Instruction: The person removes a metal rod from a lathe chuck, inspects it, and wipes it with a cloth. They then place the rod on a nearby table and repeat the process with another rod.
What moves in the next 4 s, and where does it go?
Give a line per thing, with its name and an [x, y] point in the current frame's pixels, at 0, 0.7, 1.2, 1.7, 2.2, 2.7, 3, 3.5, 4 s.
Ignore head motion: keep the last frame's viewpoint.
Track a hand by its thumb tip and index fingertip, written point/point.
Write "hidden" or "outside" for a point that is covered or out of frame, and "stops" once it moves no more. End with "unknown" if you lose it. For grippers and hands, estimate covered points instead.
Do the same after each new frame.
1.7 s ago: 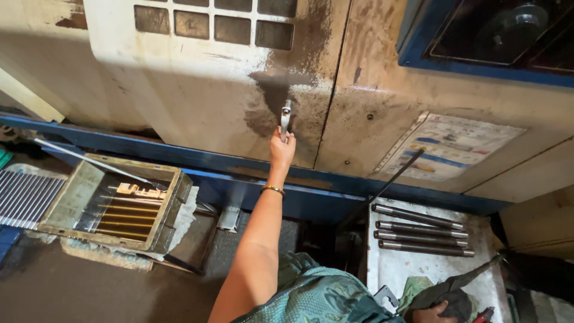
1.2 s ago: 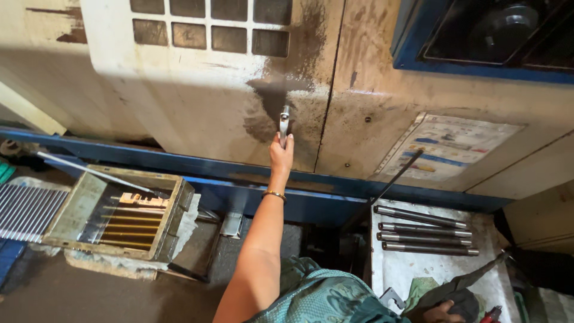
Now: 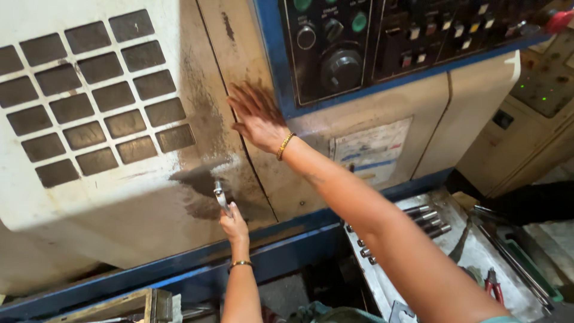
white sliding lathe door with grid window: [136, 150] [136, 150] [136, 150] [136, 150] [136, 150] [136, 150] [136, 150] [135, 152] [120, 162]
left hand: [233, 203]/[234, 208] [233, 204]/[236, 209] [232, 202]/[234, 208] [232, 199]/[234, 206] [231, 205]/[233, 213] [233, 205]/[235, 213] [234, 203]/[236, 211] [231, 203]/[232, 207] [219, 211]/[219, 214]
right hand: [235, 129]/[230, 99] [239, 123]/[235, 97] [238, 121]/[234, 95] [242, 122]/[238, 100] [242, 125]/[237, 109] [245, 125]/[240, 106] [245, 123]/[239, 105] [246, 122]/[239, 105] [254, 121]/[249, 111]

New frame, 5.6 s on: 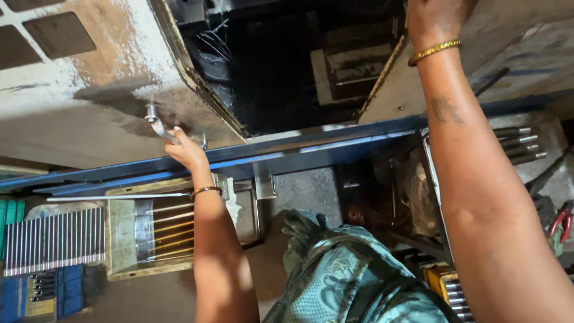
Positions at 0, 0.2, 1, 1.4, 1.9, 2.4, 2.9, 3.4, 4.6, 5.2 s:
shiny machined steel rod: hidden outside outside outside outside outside outside outside outside [295, 36]
left hand: [176, 127]/[180, 132] [170, 130]/[173, 135] [168, 130]/[175, 136] [171, 130]/[177, 135] [174, 127]/[180, 134] [171, 120]/[179, 126] [170, 124]/[179, 131] [169, 125]/[178, 135] [164, 126]/[174, 132] [169, 130]/[177, 134]

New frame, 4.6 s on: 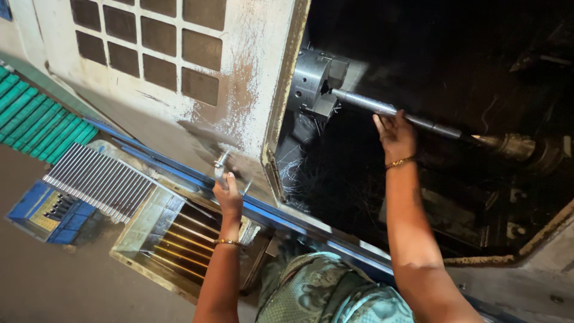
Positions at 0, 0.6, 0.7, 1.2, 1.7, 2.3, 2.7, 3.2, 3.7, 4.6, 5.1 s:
shiny machined steel rod: [396, 113] [377, 163] [371, 172] [361, 209] [340, 285] outside outside outside outside outside outside
left hand: [230, 175]/[234, 183] [232, 181]/[235, 186] [233, 183]/[236, 185] [274, 236]/[258, 219] [270, 302]/[259, 284] outside/[232, 317] outside/[240, 318] outside outside outside/[250, 319] outside
right hand: [403, 111]/[396, 110] [388, 158]/[380, 160] [381, 167]/[374, 170] [367, 204]/[363, 197] [360, 278]/[353, 259] [338, 321]/[334, 300] outside/[331, 317] outside outside/[331, 321] outside outside

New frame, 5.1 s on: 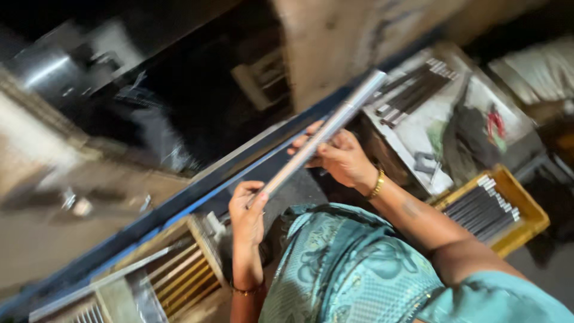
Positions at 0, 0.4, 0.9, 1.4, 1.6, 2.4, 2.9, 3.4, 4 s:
shiny machined steel rod: [318, 139] [382, 124] [448, 102] [438, 110] [436, 108] [430, 132] stops
dark steel rod with bright ends: [404, 81] [404, 81] [404, 81] [404, 81] [404, 81] [414, 85] [418, 95] [411, 85] [393, 107]
left hand: [265, 195]/[260, 185] [311, 171]/[306, 159] [313, 145]/[310, 141] [304, 160]/[301, 155] [310, 158]/[308, 154] [304, 160]/[302, 157] [297, 180]/[295, 178] [296, 185]/[292, 183] [297, 173]/[294, 171]
right hand: [320, 146]/[310, 131] [396, 123]/[387, 108] [448, 101]/[449, 99] [436, 100]/[437, 104] [434, 99]/[438, 105] [413, 82]/[419, 77] [405, 105]/[409, 94] [401, 79]/[411, 77] [390, 102]/[381, 100]

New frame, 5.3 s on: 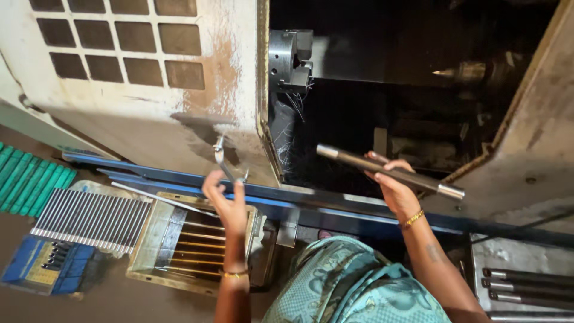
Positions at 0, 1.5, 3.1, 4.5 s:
white sliding lathe door with grid window: [143, 73] [143, 73] [143, 73] [127, 67]
dark steel rod with bright ends: [391, 172] [361, 26] [352, 46] [331, 55]
left hand: [239, 183]/[222, 174] [209, 130]/[212, 141] [213, 130]/[214, 138] [205, 137]/[206, 141]
right hand: [377, 175]/[387, 167] [358, 34]/[363, 26] [351, 49]/[349, 47] [496, 58]/[510, 43]

